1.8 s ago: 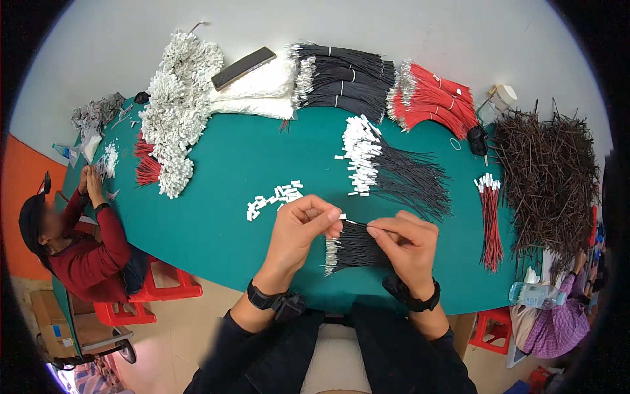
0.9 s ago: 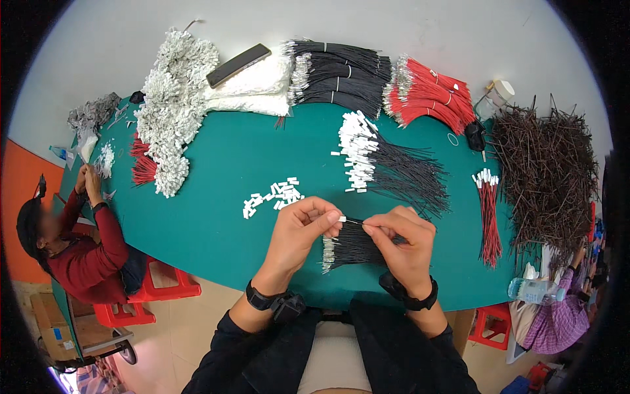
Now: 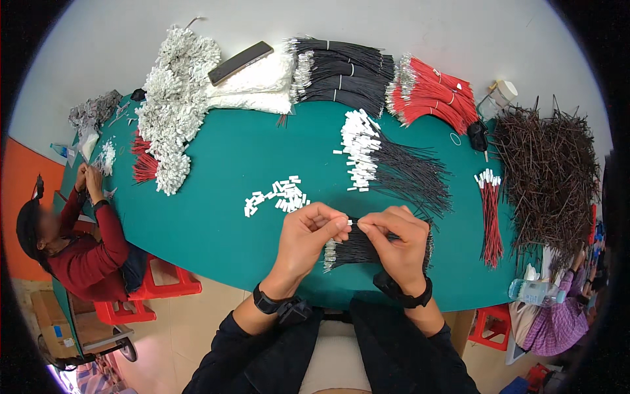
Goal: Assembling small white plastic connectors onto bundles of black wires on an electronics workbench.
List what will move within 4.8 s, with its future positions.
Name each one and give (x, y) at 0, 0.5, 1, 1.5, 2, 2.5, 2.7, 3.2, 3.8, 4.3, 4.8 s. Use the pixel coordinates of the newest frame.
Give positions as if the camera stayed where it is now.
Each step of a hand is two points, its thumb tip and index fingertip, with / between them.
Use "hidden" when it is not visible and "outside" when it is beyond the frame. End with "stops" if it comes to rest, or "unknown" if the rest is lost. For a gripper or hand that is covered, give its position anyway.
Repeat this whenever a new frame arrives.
small white plastic connector: hidden hidden hidden (334, 209) (343, 215) (343, 215) (344, 217) (345, 218) (347, 223) (347, 224) hidden
left hand: (343, 219)/(344, 219) (304, 192)/(304, 186) (306, 213)/(305, 207) (325, 205)/(327, 199) (336, 216)/(339, 207) (336, 219)/(337, 209) (337, 220)/(338, 210) (338, 221)/(339, 211) (340, 225)/(340, 219) (343, 227)/(341, 221) (314, 207)/(313, 194)
right hand: (363, 224)/(364, 221) (381, 183)/(384, 176) (356, 236)/(361, 232) (367, 228)/(367, 225) (370, 226)/(371, 219) (372, 225)/(374, 219) (372, 226)/(374, 220) (373, 226)/(375, 221) (366, 228)/(368, 224) (362, 227)/(364, 222) (384, 184)/(387, 177)

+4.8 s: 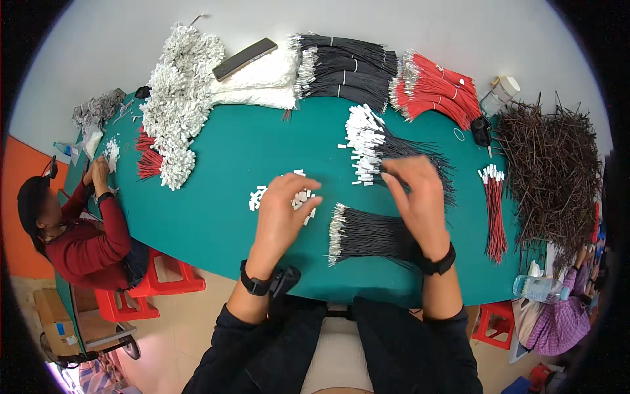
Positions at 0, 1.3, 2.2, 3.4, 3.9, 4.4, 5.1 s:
small white plastic connector: hidden (340, 216) (343, 219) (349, 225) hidden hidden hidden
left hand: (319, 201)/(317, 188) (328, 208)/(346, 214) (331, 213)/(350, 218) (344, 225)/(342, 221) (310, 202)/(313, 194) (307, 202)/(305, 192) (294, 235)/(290, 227)
right hand: (388, 178)/(391, 170) (374, 226)/(376, 219) (373, 223)/(375, 219) (370, 222)/(371, 218) (358, 230)/(362, 225) (358, 229)/(363, 229) (359, 223)/(360, 217)

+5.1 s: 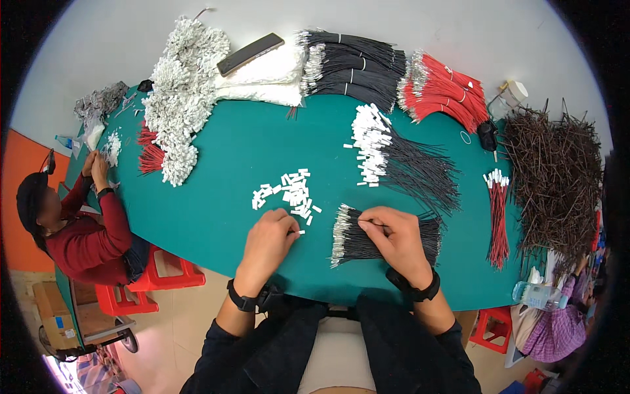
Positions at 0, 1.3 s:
small white plastic connector: (300, 232) (351, 211)
left hand: (297, 235)/(294, 227) (346, 218)/(348, 205)
right hand: (364, 225)/(365, 219) (382, 221)/(384, 214)

